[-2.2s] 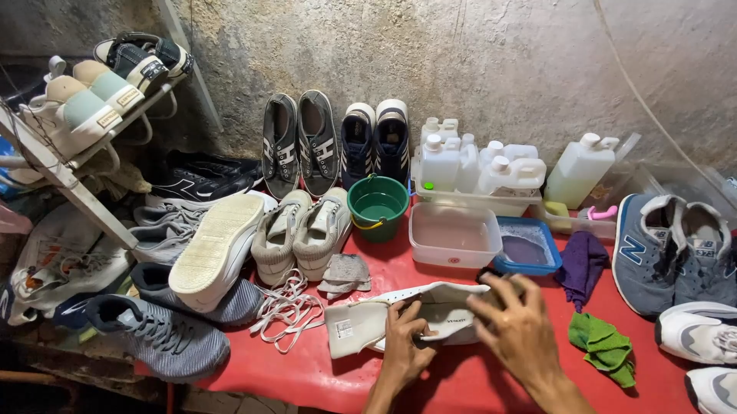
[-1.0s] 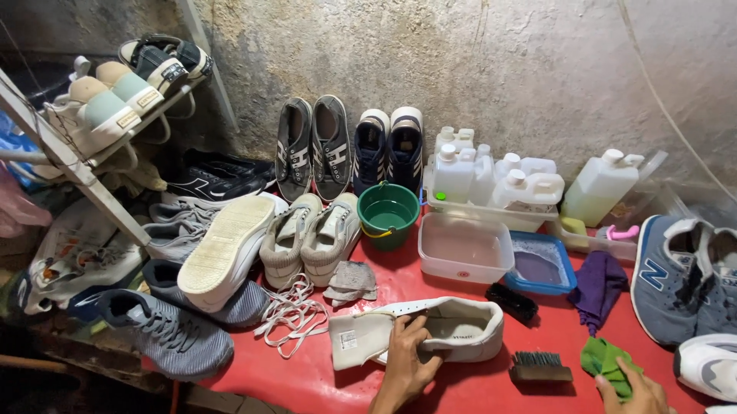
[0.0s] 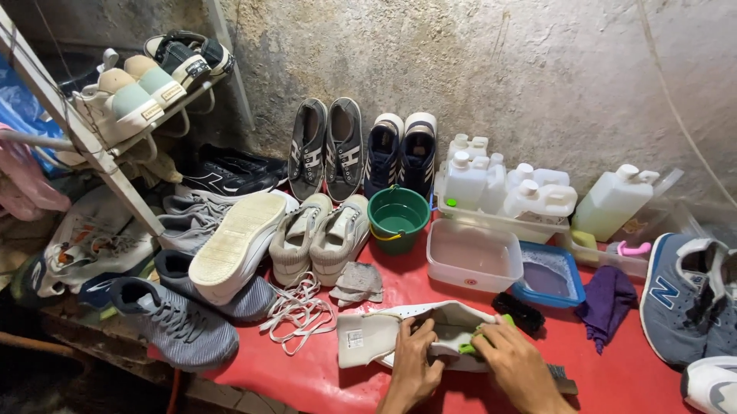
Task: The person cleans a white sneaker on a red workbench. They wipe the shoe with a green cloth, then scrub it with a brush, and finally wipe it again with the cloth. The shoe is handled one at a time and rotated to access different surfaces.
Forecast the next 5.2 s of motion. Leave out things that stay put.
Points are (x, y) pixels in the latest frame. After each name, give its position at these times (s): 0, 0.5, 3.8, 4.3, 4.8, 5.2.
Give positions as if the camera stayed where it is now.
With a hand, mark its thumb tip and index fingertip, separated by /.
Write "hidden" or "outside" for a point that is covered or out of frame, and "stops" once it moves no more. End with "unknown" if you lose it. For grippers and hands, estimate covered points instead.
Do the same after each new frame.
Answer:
white sneaker: (428, 336) (431, 336) hidden hidden hidden (406, 333)
green cloth: (484, 339) (468, 341) hidden hidden hidden (455, 338)
left hand: (437, 364)/(444, 351) (451, 352)/(440, 354) unknown
right hand: (485, 353)/(476, 346) (492, 370)/(460, 334) unknown

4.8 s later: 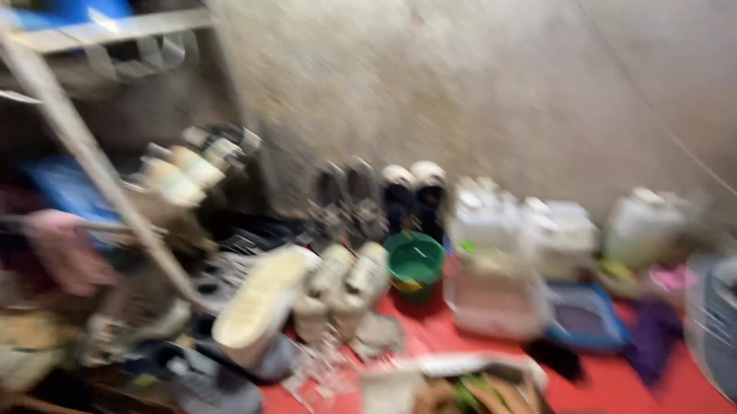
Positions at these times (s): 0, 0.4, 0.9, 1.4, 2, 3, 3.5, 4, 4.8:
white sneaker: hidden (466, 370) (490, 372) (500, 374) (507, 387) (499, 386) (500, 393) (498, 396) (491, 383)
green cloth: hidden (517, 373) (542, 392) outside outside stops

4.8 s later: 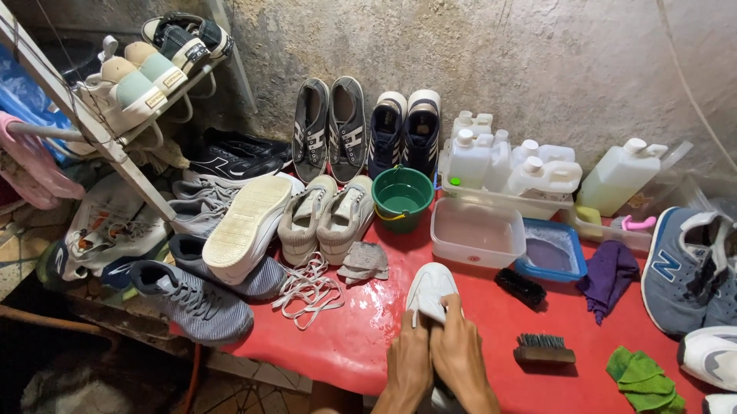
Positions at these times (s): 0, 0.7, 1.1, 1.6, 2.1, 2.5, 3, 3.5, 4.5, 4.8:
white sneaker: (434, 322) (443, 331) (444, 328) (451, 323) (439, 326) (444, 325) (446, 326) (444, 329) (433, 322) (429, 316)
green cloth: (644, 381) (644, 381) (644, 381) (644, 381) (644, 381) (638, 367) (601, 376) (477, 369) (534, 371) (508, 298)
left hand: (423, 339)/(424, 329) (423, 336)/(434, 312) (444, 332)/(426, 288) (422, 312)/(426, 303) (415, 358)/(411, 342) (425, 367)/(397, 355) (462, 367)/(448, 356) (455, 376)/(452, 358) (431, 309)/(436, 303) (417, 287)/(427, 282)
right hand: (443, 330)/(441, 306) (457, 348)/(443, 329) (448, 358)/(449, 335) unknown

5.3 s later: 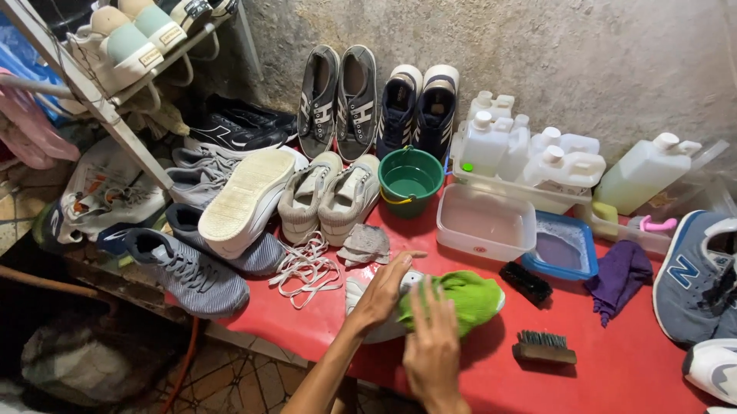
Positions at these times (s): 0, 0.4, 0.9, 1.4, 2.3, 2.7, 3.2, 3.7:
white sneaker: (412, 304) (423, 308) (425, 331) (435, 335) (434, 340) (436, 341) (432, 342) (462, 354)
green cloth: (455, 301) (456, 306) (480, 299) (504, 343) (482, 329) (462, 310) (469, 320) (391, 321)
left hand: (407, 259)/(429, 255) (423, 295)/(430, 272) (442, 354)/(434, 346) (436, 352)/(434, 335) (397, 334)/(400, 334) (392, 324)/(388, 335) (396, 345)/(384, 314) (384, 338)/(351, 303)
right hand: (415, 335)/(413, 293) (452, 347)/(449, 301) (469, 310)/(469, 287) (491, 360)/(490, 332) (443, 332)/(442, 304) (437, 326)/(428, 303) (441, 335)/(433, 302) (366, 343)/(354, 328)

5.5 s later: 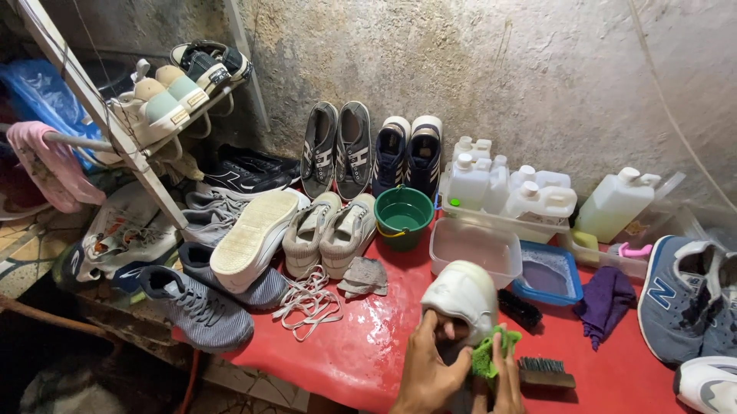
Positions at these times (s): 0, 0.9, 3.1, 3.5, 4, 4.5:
white sneaker: (461, 313) (461, 327) (459, 359) (482, 368) (473, 369) (474, 370)
green cloth: (493, 352) (518, 329) hidden (652, 388) stops
left hand: (465, 346)/(449, 338) (445, 350)/(473, 331) (439, 379)/(459, 340) (470, 379)/(478, 317) (485, 384)/(470, 319) (471, 378)/(469, 324)
right hand: (480, 372)/(497, 336) (492, 337)/(512, 294) (575, 376)/(556, 350) (513, 413)/(509, 353) (505, 405)/(498, 357) (502, 401)/(502, 359)

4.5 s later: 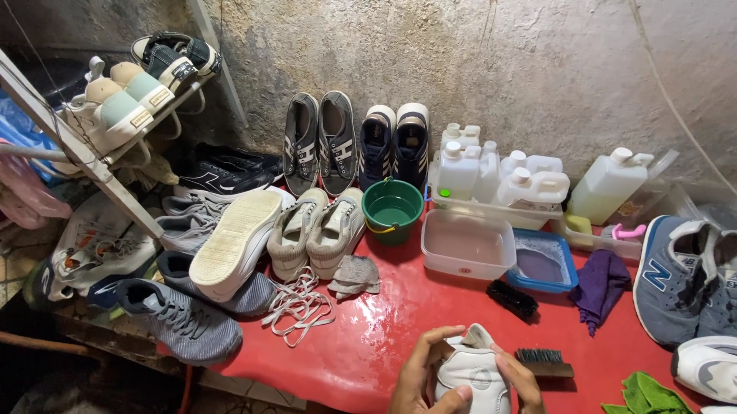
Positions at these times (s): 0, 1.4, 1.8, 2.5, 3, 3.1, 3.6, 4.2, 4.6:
white sneaker: (471, 375) (447, 313) (454, 330) (460, 332) (466, 335) (471, 334) (500, 352) (466, 344) (477, 350)
wooden scrub brush: (544, 365) hidden (529, 311) (550, 242) (556, 242) (551, 261) (561, 342) (532, 357) (558, 360)
left hand: (468, 388)/(464, 329) (457, 369)/(426, 262) (440, 312)/(438, 287) (439, 339)/(441, 305) (451, 338)/(448, 311) (456, 335)/(454, 314) (499, 351)/(502, 347) (493, 357)/(498, 339) (495, 368)/(489, 344)

